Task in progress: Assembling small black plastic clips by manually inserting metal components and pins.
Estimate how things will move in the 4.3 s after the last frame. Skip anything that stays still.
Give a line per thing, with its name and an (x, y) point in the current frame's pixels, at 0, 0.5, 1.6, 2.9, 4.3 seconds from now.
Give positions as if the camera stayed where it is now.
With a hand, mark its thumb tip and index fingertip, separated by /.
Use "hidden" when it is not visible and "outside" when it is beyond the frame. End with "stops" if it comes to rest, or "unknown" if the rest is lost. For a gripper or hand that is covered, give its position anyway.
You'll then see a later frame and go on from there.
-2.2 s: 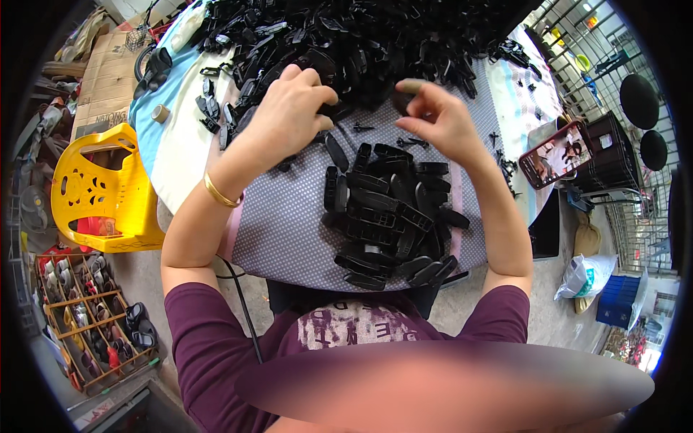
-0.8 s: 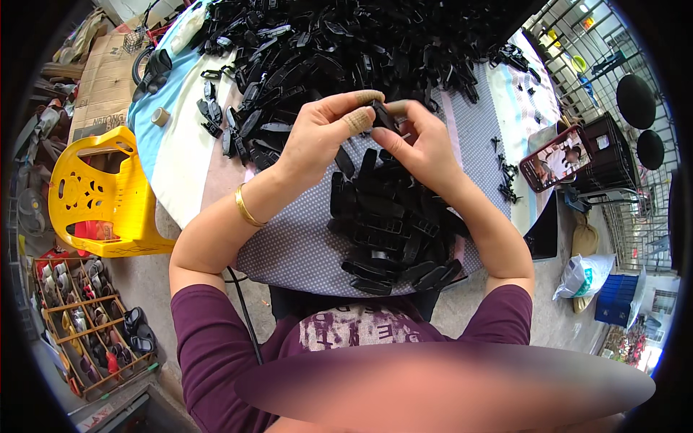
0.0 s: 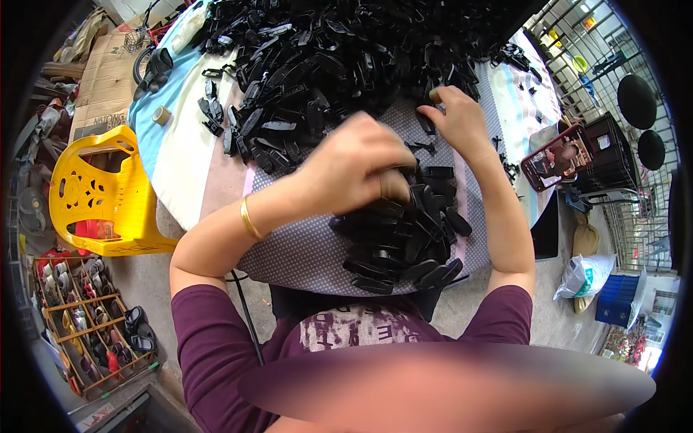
black plastic clip: hidden hidden (383, 118) (331, 196) (331, 196)
left hand: (393, 180)/(401, 150) (355, 126)/(356, 108) (371, 133)/(382, 110) (384, 173)/(398, 133) (372, 124)/(375, 95)
right hand: (423, 108)/(435, 99) (440, 104)/(430, 86) (396, 116)/(391, 105) (429, 112)/(423, 103) (388, 132)/(389, 111)

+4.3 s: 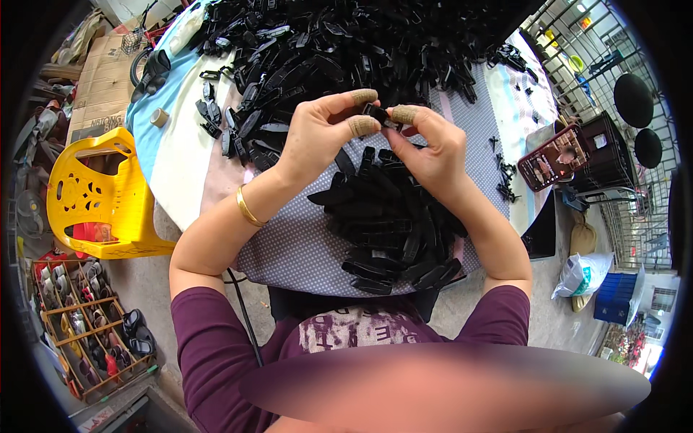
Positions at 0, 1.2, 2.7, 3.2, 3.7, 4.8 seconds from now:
black plastic clip: hidden (408, 105) (384, 127) (384, 131) (377, 149) hidden
left hand: (372, 126)/(374, 96) (336, 117)/(313, 106) (369, 121)/(374, 87) (373, 133)/(383, 116) (385, 167)/(390, 141) (353, 107)/(367, 97)
right hand: (388, 134)/(389, 113) (411, 113)/(411, 101) (375, 144)/(377, 134) (372, 151)/(380, 135) (429, 98)/(434, 82) (382, 116)/(374, 101)

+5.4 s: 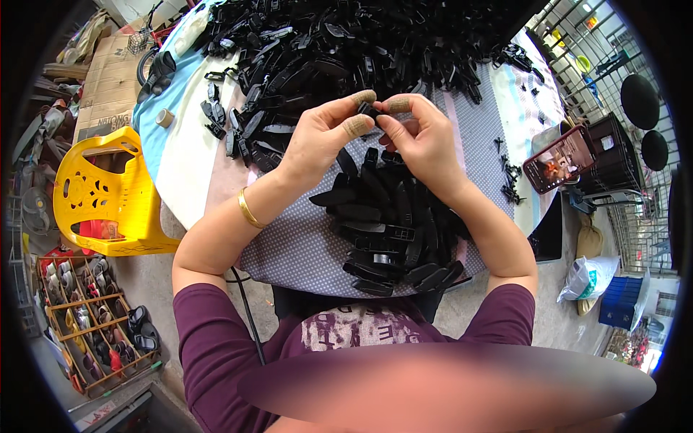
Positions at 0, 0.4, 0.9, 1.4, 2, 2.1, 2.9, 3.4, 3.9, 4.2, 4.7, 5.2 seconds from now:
black plastic clip: (369, 113) (377, 124) (390, 188) hidden hidden hidden hidden hidden hidden hidden hidden hidden
black plastic clip: hidden hidden hidden (385, 111) (350, 106) (349, 106) (373, 113) (379, 119) (374, 122) (382, 179) hidden hidden
left hand: (365, 120)/(371, 97) (360, 119)/(374, 101) (391, 213)/(419, 174) (379, 129)/(380, 103) (364, 111)/(364, 106) (364, 112)/(364, 106) (362, 122)/(362, 93) (361, 119)/(368, 91) (365, 126)/(372, 100) (387, 203)/(406, 164) (360, 112)/(373, 109) (361, 118)/(361, 96)
right hand: (380, 118)/(381, 108) (366, 145)/(374, 128) (427, 97)/(415, 75) (390, 103)/(387, 82) (412, 109)/(409, 96) (411, 108)/(408, 96) (382, 110)/(374, 106) (369, 134)/(377, 122) (380, 139)/(378, 115) (426, 99)/(419, 80) (381, 128)/(380, 103) (414, 114)/(418, 106)

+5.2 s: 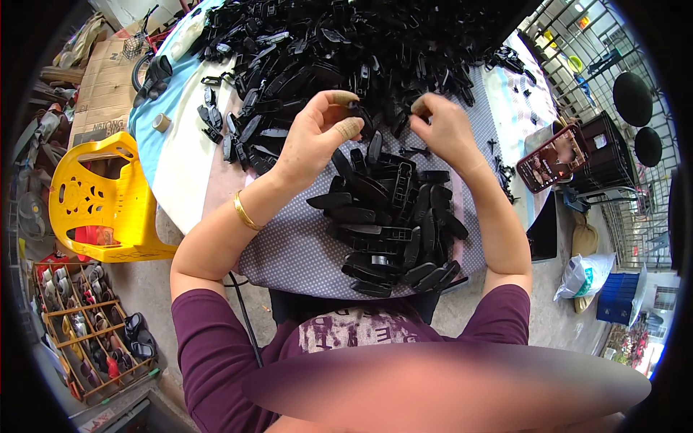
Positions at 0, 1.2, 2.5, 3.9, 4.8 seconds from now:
black plastic clip: (360, 116) (372, 128) hidden hidden hidden
left hand: (357, 122)/(357, 100) (357, 129)/(368, 106) (383, 167)/(394, 126) (354, 122)/(358, 98) (391, 234)/(421, 199)
right hand: (408, 117)/(411, 109) (365, 152)/(372, 134) (385, 148)/(375, 100) (373, 137)/(374, 115) (409, 114)/(395, 97)

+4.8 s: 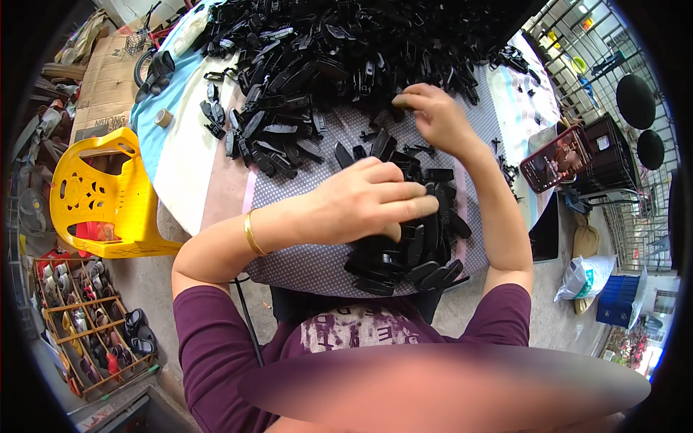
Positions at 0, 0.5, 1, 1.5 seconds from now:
left hand: (395, 233)/(426, 197) (348, 112)/(348, 102) (354, 111)/(362, 92) (367, 136)/(372, 115)
right hand: (414, 111)/(400, 95) (404, 105)/(408, 96) (373, 129)/(371, 114) (400, 106)/(393, 90)

